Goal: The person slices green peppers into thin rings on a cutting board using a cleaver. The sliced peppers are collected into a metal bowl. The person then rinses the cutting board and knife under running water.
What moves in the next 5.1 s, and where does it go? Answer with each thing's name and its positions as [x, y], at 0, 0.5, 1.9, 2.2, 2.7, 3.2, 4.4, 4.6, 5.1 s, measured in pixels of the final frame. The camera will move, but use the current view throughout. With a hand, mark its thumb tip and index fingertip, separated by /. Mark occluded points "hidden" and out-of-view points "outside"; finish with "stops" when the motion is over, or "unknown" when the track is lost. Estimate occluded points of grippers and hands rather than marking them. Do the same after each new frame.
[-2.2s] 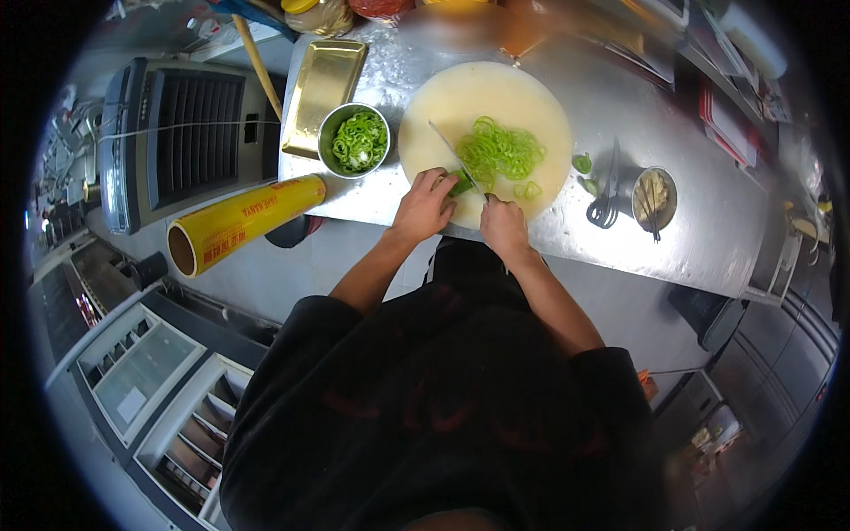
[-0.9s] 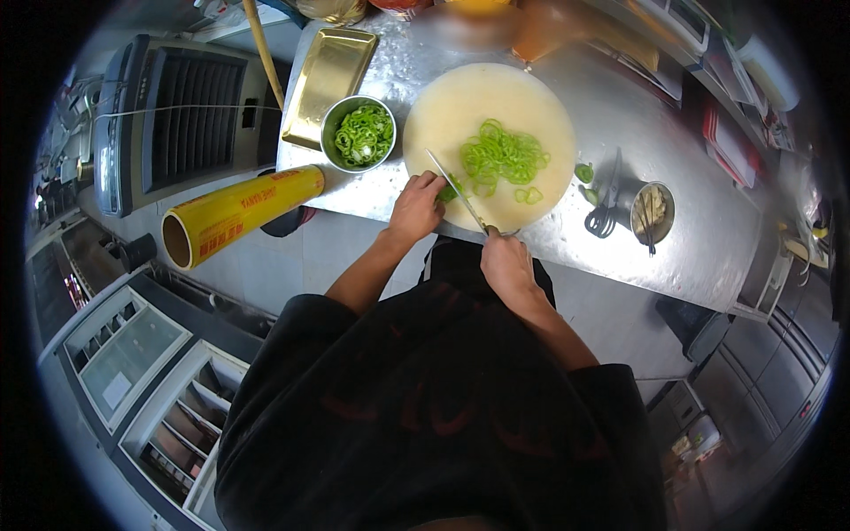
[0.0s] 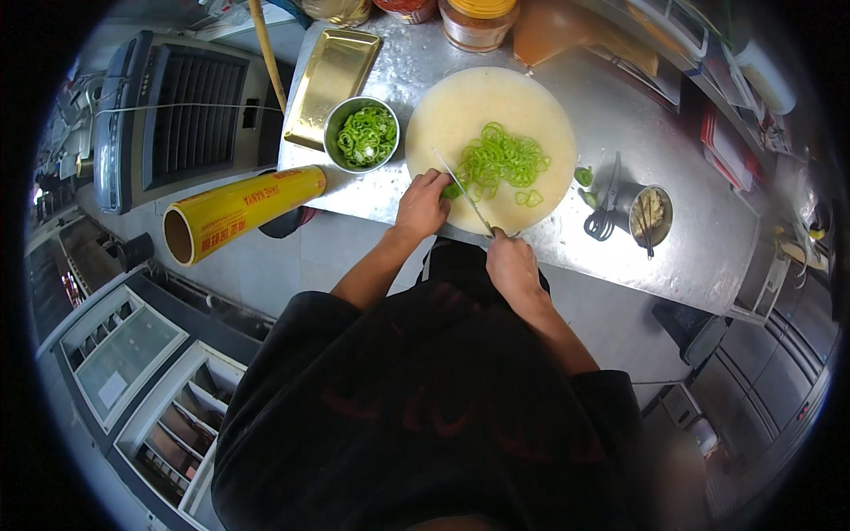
cleaver with wooden handle: [465, 192] [461, 183] [456, 177] [466, 198] [454, 179] [466, 200] [462, 199] [462, 199] [445, 172]
right hand: [496, 243]/[496, 240] [488, 233]/[489, 223] [483, 225]/[482, 218] [495, 252]/[495, 242] [483, 227]/[482, 222] [495, 253]/[495, 246] [495, 249]/[496, 242] [496, 250]/[495, 243] [475, 218]/[477, 215]

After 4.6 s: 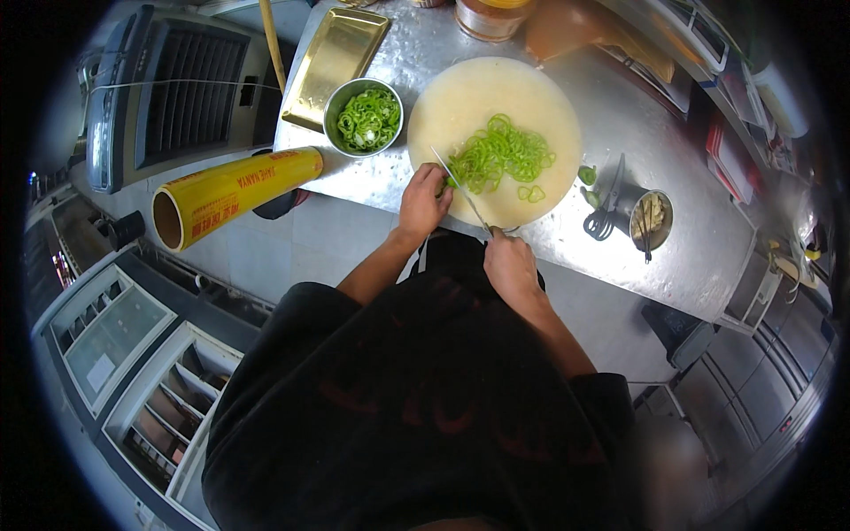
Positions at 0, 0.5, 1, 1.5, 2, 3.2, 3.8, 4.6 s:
cleaver with wooden handle: [462, 190] [446, 162] [465, 175] [463, 187] [461, 190] [464, 180] [453, 157] [470, 198]
green pepper with stem end: [449, 183] [449, 180] [455, 175] [455, 177] [452, 178] [456, 178] [442, 171] [563, 145]
left hand: [448, 189]/[446, 175] [447, 190]/[442, 178] [446, 184]/[445, 177] [450, 185]/[446, 181] [453, 184]/[450, 179] [450, 183]/[447, 182] [437, 177]/[431, 175] [489, 153]/[488, 136]
right hand: [495, 244]/[494, 236] [474, 210]/[476, 207] [490, 230]/[492, 225] [491, 243]/[493, 234] [491, 249]/[494, 238] [490, 232]/[491, 230] [479, 213]/[479, 210] [505, 235]/[508, 231]

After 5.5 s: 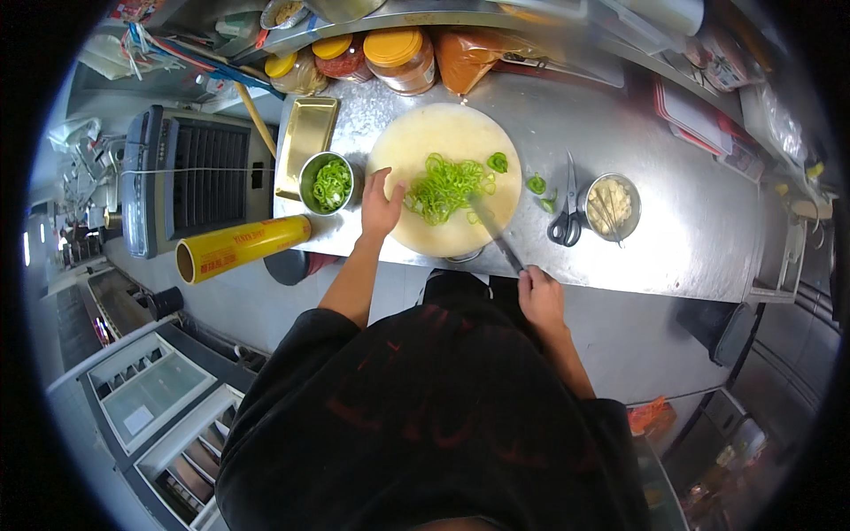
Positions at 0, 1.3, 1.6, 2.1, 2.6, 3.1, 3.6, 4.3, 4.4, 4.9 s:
cleaver with wooden handle: [494, 231] [494, 204] [462, 193] [373, 204] [367, 185] [358, 188] [447, 178] [487, 192] [488, 192] [521, 203]
pile of green pepper rings: [448, 187] [464, 180] [425, 179] [327, 175] [328, 174] [319, 173] [328, 184] stops
left hand: [404, 187]/[390, 169] [489, 207]/[458, 177] [459, 198]/[416, 177] [347, 168]/[323, 176] [325, 169]/[317, 173] [337, 181]/[333, 171] [357, 227]/[353, 227] [359, 227]/[358, 228] [354, 228]/[349, 226] [396, 174]/[391, 150]
right hand: [523, 273]/[528, 279] [497, 246]/[492, 264] [474, 232]/[474, 252] [387, 206]/[400, 223] [391, 191]/[407, 207] [381, 201]/[397, 214] [474, 210]/[482, 224] [510, 226]/[514, 243] [510, 226]/[513, 242] [531, 247]/[535, 256]

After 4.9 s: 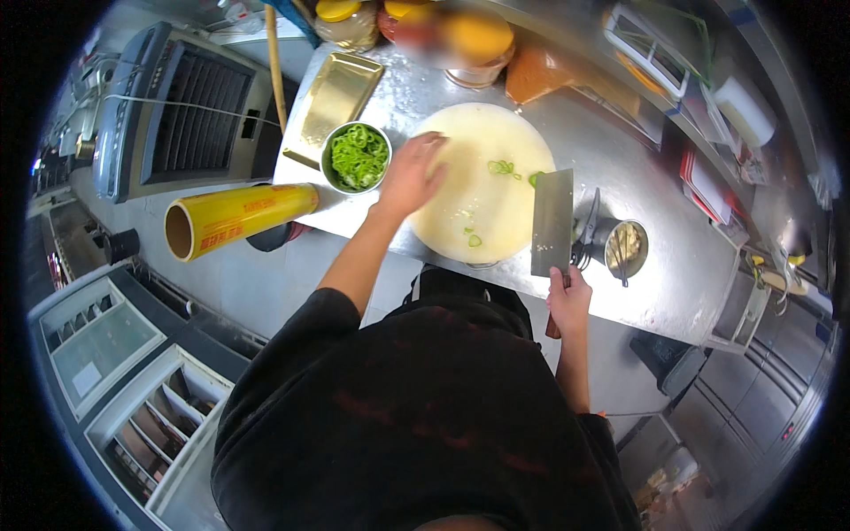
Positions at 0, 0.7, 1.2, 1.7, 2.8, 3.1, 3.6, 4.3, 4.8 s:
cleaver with wooden handle: [552, 226] [538, 240] [516, 231] [480, 210] [519, 197] [562, 231] [631, 311] [638, 325] [625, 291]
green pepper with stem end: [535, 179] [535, 179] [535, 179] [535, 179] [539, 181] [543, 191] [547, 203] [538, 207] [507, 202]
green pepper end scraps: [565, 221] [565, 221] [565, 221] [565, 221] [565, 221] [565, 224] [566, 227] [563, 227] [533, 225]
left hand: [440, 166]/[441, 139] [482, 240]/[483, 210] [500, 220]/[480, 196] [459, 188]/[447, 167] [407, 178]/[407, 158] [444, 187]/[444, 169] [538, 236]/[564, 206] [549, 227]/[553, 216] [528, 219]/[517, 213]
right hand: [553, 270]/[553, 278] [545, 282]/[547, 292] [526, 265]/[525, 280] [494, 246]/[495, 265] [536, 259]/[533, 235] [564, 281]/[560, 258] [593, 359]/[606, 345] [611, 365]/[621, 350] [607, 338]/[614, 321]

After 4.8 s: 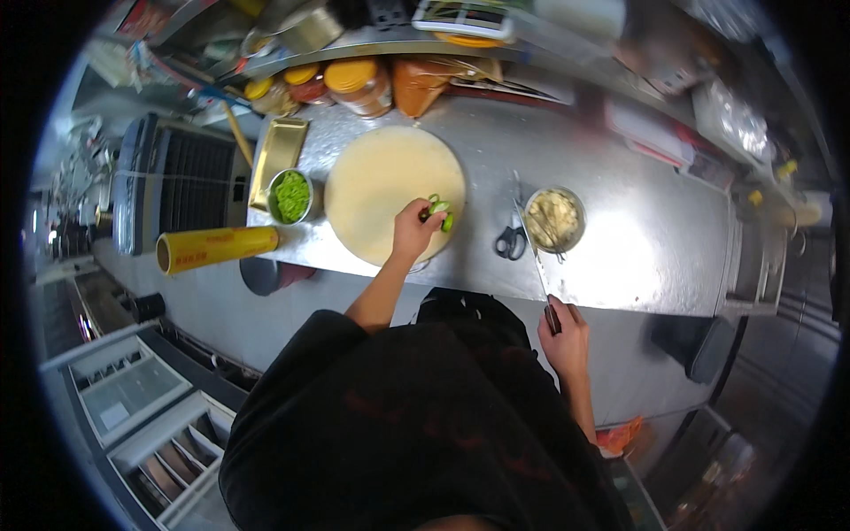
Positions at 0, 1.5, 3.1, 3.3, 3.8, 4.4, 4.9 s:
cleaver with wooden handle: [535, 256] hidden [412, 197] stops
green pepper with stem end: [436, 208] [712, 339] hidden hidden hidden hidden hidden
green pepper end scraps: [442, 219] [726, 367] hidden hidden hidden hidden hidden
metal bowl of garlic: [554, 219] [554, 219] [554, 219] [554, 219] [554, 219] [558, 219] [642, 250]
left hand: [443, 215]/[434, 213] [725, 358]/[724, 354] [654, 449]/[655, 424] [558, 462]/[552, 452] [530, 436]/[522, 435] [453, 426]/[457, 424] [289, 221]/[293, 223]
right hand: [546, 317]/[549, 296] [640, 456]/[639, 455] [692, 403]/[689, 404] [685, 380]/[683, 379] [646, 331]/[643, 322] [571, 228]/[570, 222] [636, 270]/[634, 266]

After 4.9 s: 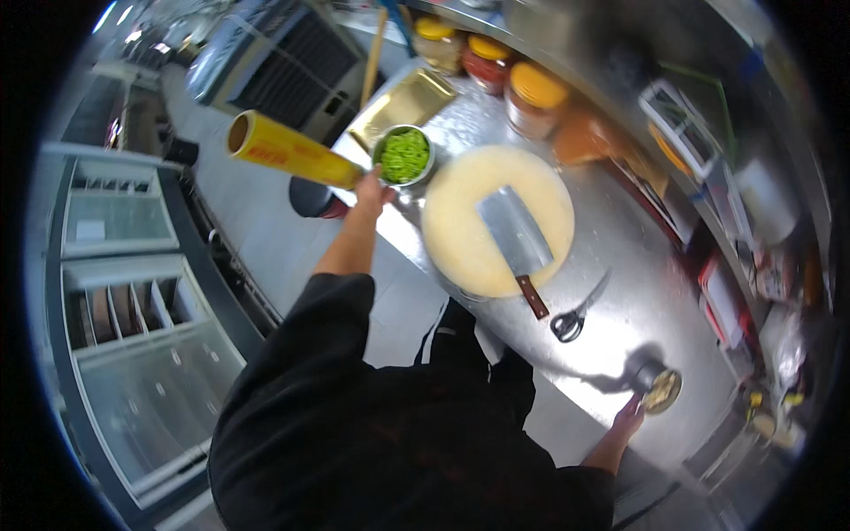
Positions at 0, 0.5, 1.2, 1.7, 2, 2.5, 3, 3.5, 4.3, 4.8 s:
pile of green pepper rings: [404, 155] [390, 160] [635, 356] [639, 362] [643, 364] stops
metal bowl of sliced peppers: [404, 155] [388, 161] [636, 357] [640, 363] stops
black-handled scissors: [576, 316] [576, 316] [576, 316] [576, 316] [576, 316] [576, 316] [577, 304] [613, 329] [668, 325] [657, 320]
small metal tongs: hidden hidden [646, 378] [663, 437] [643, 393] [639, 391] stops
left hand: [372, 174]/[373, 177] [361, 177]/[361, 174] [598, 329]/[597, 327] [607, 349]/[604, 348] [593, 357]/[590, 354] [508, 339]/[507, 337] [449, 321]/[450, 320] [449, 292]/[452, 292] [412, 337]/[414, 335] [466, 290]/[465, 289]
right hand: [638, 397]/[638, 391] [592, 365]/[589, 362] [643, 370]/[636, 366] [644, 436]/[651, 435] [625, 393]/[629, 393] [621, 387]/[633, 383] [555, 310]/[566, 313] [605, 327]/[598, 327] [658, 294]/[663, 297] [533, 300]/[540, 283]

